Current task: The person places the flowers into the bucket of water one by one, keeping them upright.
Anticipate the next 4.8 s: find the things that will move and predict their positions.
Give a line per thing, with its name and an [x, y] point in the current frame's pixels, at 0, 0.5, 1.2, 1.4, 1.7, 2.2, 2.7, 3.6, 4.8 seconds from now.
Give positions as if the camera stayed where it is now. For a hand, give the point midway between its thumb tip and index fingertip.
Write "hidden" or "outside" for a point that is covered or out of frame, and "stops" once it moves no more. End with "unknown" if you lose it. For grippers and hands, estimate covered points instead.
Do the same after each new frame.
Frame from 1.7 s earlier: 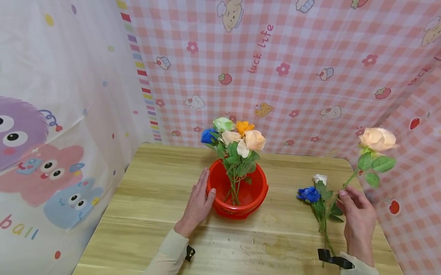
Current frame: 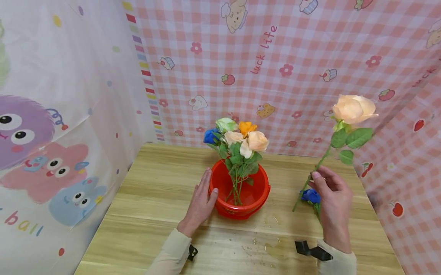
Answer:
peach rose with leafy stem: [332, 147] [308, 136] [275, 135] [265, 136] [252, 140] [238, 151] [229, 155] [225, 156] [218, 159]
right hand: [309, 168] [288, 162] [261, 158] [253, 158] [242, 161] [231, 166] [225, 170] [223, 172] [222, 172]

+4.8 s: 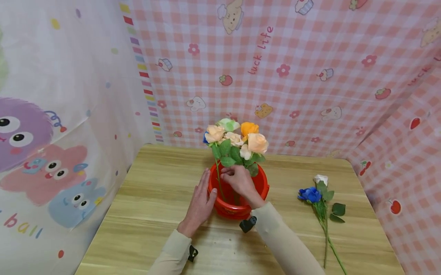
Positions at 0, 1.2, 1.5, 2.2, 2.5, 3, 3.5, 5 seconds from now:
right hand: [221, 172] [252, 172] [264, 173] [292, 178] [303, 181] [319, 190] [327, 204] [319, 216]

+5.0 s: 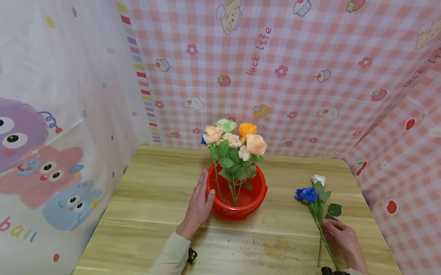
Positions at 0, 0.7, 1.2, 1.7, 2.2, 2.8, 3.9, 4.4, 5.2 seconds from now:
white rose with leafy stem: [322, 205] [325, 206] [328, 203] [338, 192] [338, 180] [336, 172] [309, 155] [295, 147] [278, 139]
right hand: [317, 216] [313, 218] [316, 217] [322, 210] [324, 199] [320, 191] [296, 176] [282, 171] [266, 163]

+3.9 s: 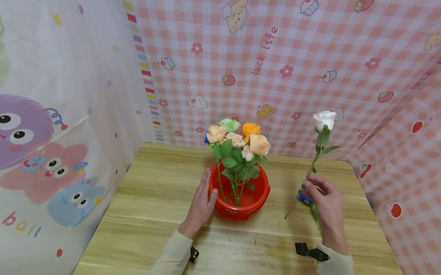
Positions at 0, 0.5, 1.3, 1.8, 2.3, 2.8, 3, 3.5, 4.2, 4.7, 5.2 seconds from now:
white rose with leafy stem: [316, 157] [300, 149] [283, 140] [271, 144] [260, 152] [248, 156] [245, 157] [236, 157] [230, 159] stops
right hand: [300, 178] [286, 172] [270, 163] [260, 165] [252, 170] [246, 173] [244, 174] [239, 175] [234, 177] [235, 177] [244, 174]

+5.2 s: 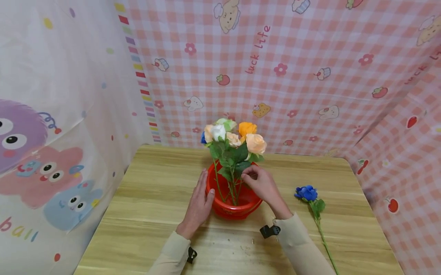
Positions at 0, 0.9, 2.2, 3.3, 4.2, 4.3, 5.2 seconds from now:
right hand: [241, 173] [271, 174] [312, 197] [320, 221] [315, 225] [315, 225] [312, 223]

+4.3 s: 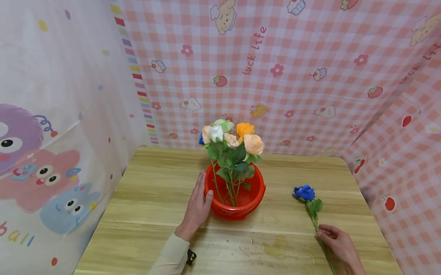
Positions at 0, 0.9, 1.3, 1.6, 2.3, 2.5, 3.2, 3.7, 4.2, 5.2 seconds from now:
blue rose with leafy stem: [312, 215] [310, 212] [314, 207] [316, 201] [317, 190] [315, 186] [304, 173] [299, 158] [287, 147] [259, 149]
right hand: [313, 225] [310, 222] [311, 218] [310, 214] [309, 201] [306, 196] [296, 185] [290, 172] [277, 163] [252, 163]

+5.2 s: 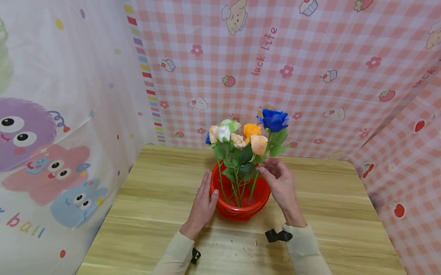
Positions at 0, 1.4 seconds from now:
blue rose with leafy stem: [267, 150] [241, 162]
right hand: [258, 164] [240, 174]

